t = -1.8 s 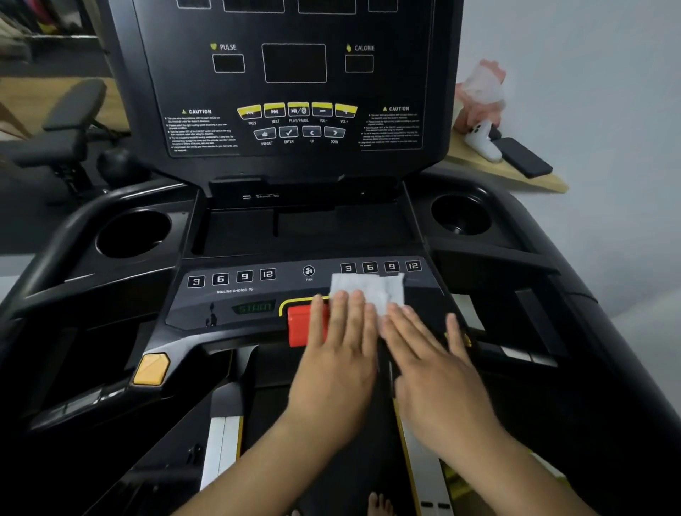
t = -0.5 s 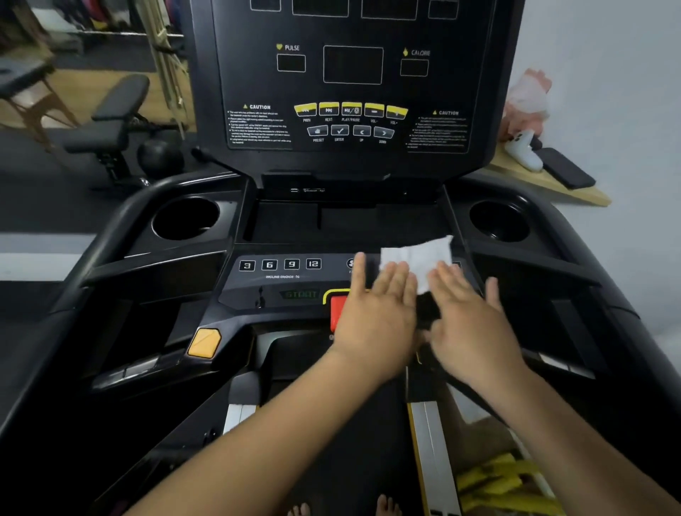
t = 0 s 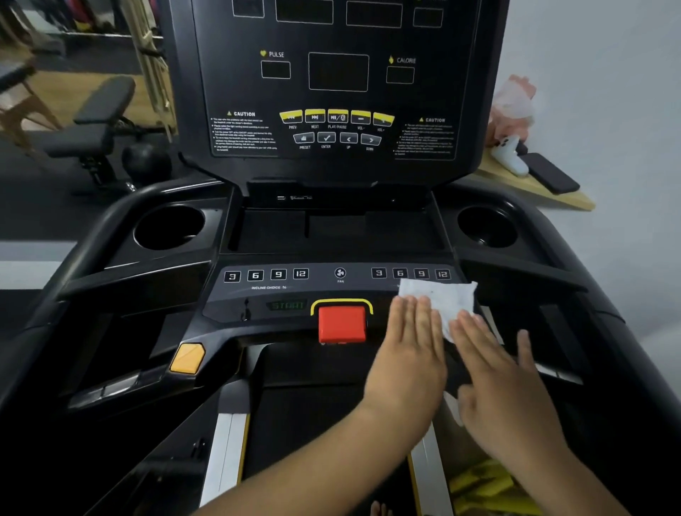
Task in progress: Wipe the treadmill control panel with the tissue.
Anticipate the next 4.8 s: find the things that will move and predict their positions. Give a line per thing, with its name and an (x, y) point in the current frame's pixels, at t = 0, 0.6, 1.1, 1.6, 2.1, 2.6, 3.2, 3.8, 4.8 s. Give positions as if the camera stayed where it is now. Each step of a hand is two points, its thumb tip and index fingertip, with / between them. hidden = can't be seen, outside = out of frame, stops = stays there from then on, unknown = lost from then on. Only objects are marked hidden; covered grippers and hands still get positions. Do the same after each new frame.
white tissue: (436, 305) (391, 303) (422, 265) (379, 259) (348, 285) (216, 288) (234, 275) (215, 286) (207, 270)
left hand: (445, 356)/(440, 297) (407, 358)/(407, 304) (423, 321)/(422, 264) (385, 308)/(376, 254) (374, 347)/(343, 274) (234, 345)/(216, 285) (245, 333)/(228, 282) (232, 343)/(208, 288) (196, 273)/(195, 306)
right hand: (469, 399)/(454, 325) (402, 414)/(403, 335) (429, 305)/(432, 263) (390, 301)/(386, 258) (381, 318)/(370, 283) (230, 330)/(214, 281) (241, 324)/(234, 272) (224, 329)/(207, 279) (221, 311)/(198, 269)

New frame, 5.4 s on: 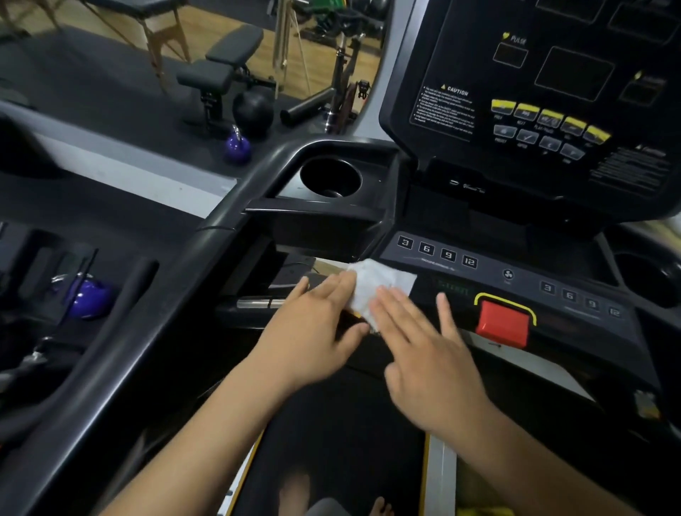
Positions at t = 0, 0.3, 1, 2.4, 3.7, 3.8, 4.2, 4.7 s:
white tissue: (377, 286) (408, 249) (450, 286) (377, 279) (395, 271) (412, 246) (442, 276) (486, 288)
left hand: (366, 325)/(353, 275) (402, 292)/(394, 242) (451, 329)/(446, 271) (375, 323)/(360, 303) (398, 331)/(382, 279) (423, 304)/(410, 242) (447, 330)/(447, 269) (494, 347)/(496, 281)
right hand: (396, 373)/(374, 304) (412, 322)/(403, 253) (455, 360)/(448, 297) (373, 361)/(373, 281) (404, 354)/(397, 281) (417, 318)/(418, 247) (438, 355)/(445, 276) (474, 371)/(488, 288)

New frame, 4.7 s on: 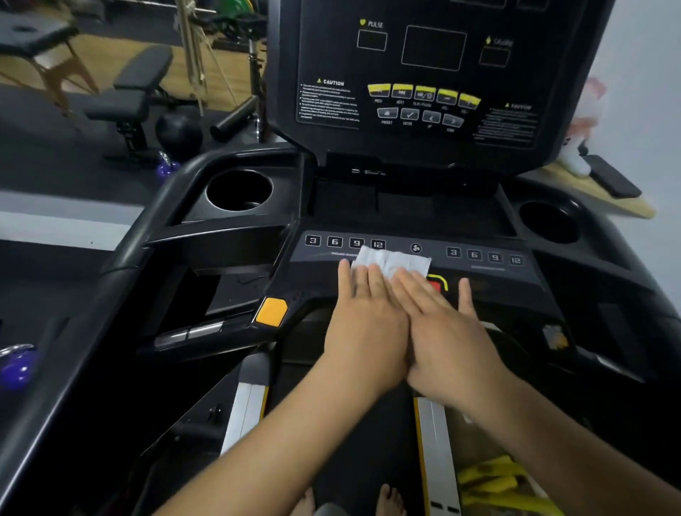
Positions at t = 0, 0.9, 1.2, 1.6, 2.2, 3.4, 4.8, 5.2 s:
white tissue: (392, 268) (468, 267) (476, 268) (527, 261) (553, 345) (481, 287) (506, 296) (542, 299)
left hand: (408, 322)/(398, 260) (438, 307)/(465, 255) (450, 326)/(474, 262) (514, 321)/(531, 256) (525, 416)/(552, 352) (481, 357)/(472, 318) (501, 349)/(489, 301) (544, 348)/(555, 295)
right hand: (398, 349)/(392, 268) (465, 341)/(479, 269) (472, 336)/(484, 264) (522, 320)/(531, 254) (541, 400)/(553, 351) (483, 313)/(469, 283) (521, 345)/(522, 293) (564, 333)/(544, 315)

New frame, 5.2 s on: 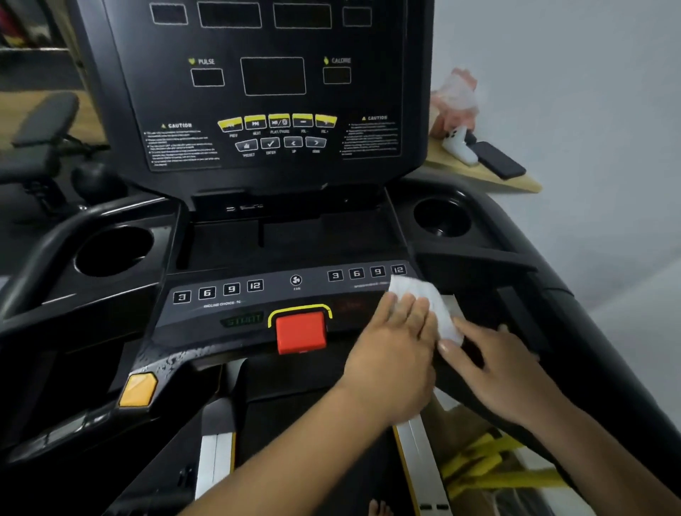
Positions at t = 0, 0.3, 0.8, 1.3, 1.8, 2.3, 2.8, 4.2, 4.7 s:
white tissue: (424, 306) (422, 305) (402, 285) (366, 301) (218, 294) (238, 326) (405, 289) (367, 270) (422, 284)
left hand: (431, 357)/(434, 300) (442, 370)/(445, 324) (407, 322)/(398, 289) (361, 348)/(349, 315) (210, 330)/(211, 309) (249, 383)/(242, 344) (411, 332)/(409, 285) (375, 300)/(369, 264) (450, 314)/(440, 281)
right hand: (441, 340)/(434, 319) (432, 315)/(431, 288) (419, 316)/(424, 281) (386, 339)/(386, 312) (233, 327)/(235, 285) (255, 372)/(256, 334) (414, 326)/(414, 293) (377, 307)/(377, 265) (427, 341)/(439, 288)

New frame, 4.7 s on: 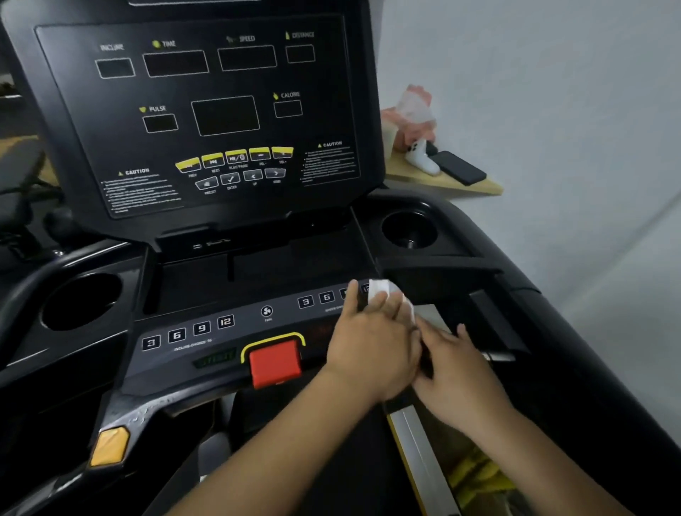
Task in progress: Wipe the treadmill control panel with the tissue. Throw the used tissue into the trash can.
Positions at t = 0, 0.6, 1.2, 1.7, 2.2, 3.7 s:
white tissue: (389, 300) (244, 312) (150, 396) (245, 390) outside outside
left hand: (417, 328)/(408, 295) (239, 348)/(243, 326) (130, 453)/(148, 415) (230, 416)/(253, 408) outside outside
right hand: (400, 356)/(407, 302) (243, 372)/(246, 311) (197, 433)/(172, 404) (255, 410)/(247, 408) outside outside

